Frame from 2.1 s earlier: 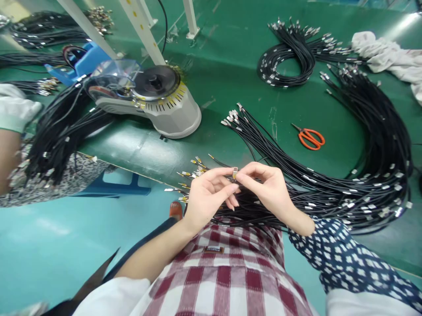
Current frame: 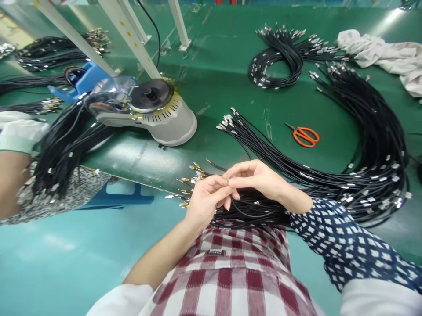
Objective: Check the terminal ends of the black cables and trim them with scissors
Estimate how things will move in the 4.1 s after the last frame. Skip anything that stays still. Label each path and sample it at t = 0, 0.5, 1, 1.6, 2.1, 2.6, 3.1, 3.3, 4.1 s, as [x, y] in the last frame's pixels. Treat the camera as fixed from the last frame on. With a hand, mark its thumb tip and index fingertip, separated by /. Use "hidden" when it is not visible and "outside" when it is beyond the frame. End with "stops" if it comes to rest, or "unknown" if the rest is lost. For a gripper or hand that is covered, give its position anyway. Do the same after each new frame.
orange-handled scissors: [303, 135] [303, 135] [303, 135] [303, 135] [303, 135] [309, 137] [316, 196] [313, 202] hidden
black cable with metal terminal: [228, 185] [226, 195] [196, 177] [224, 167] [216, 171] [250, 182] [267, 191] [269, 193] [238, 177]
left hand: [235, 187]/[231, 191] [229, 202]/[226, 203] [207, 174]/[204, 170] [227, 173]/[229, 169] [220, 176]/[221, 176] [248, 183]/[246, 188] [263, 190]/[264, 195] [264, 194]/[264, 197] [239, 180]/[238, 184]
right hand: [230, 183]/[227, 181] [236, 171]/[231, 175] [253, 146]/[255, 149] [258, 153]/[254, 154] [282, 136]/[280, 135] [304, 142]/[297, 143] [304, 209]/[321, 195] [307, 202]/[325, 202] unknown

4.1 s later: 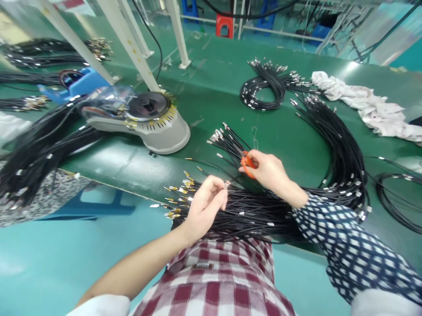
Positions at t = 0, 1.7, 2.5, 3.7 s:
orange-handled scissors: hidden [278, 154] [313, 220] hidden
black cable with metal terminal: [224, 186] [228, 171] [269, 209] [235, 216]
left hand: [225, 189]/[224, 193] [233, 172]/[231, 174] [262, 205]/[266, 210] [242, 213]/[248, 215]

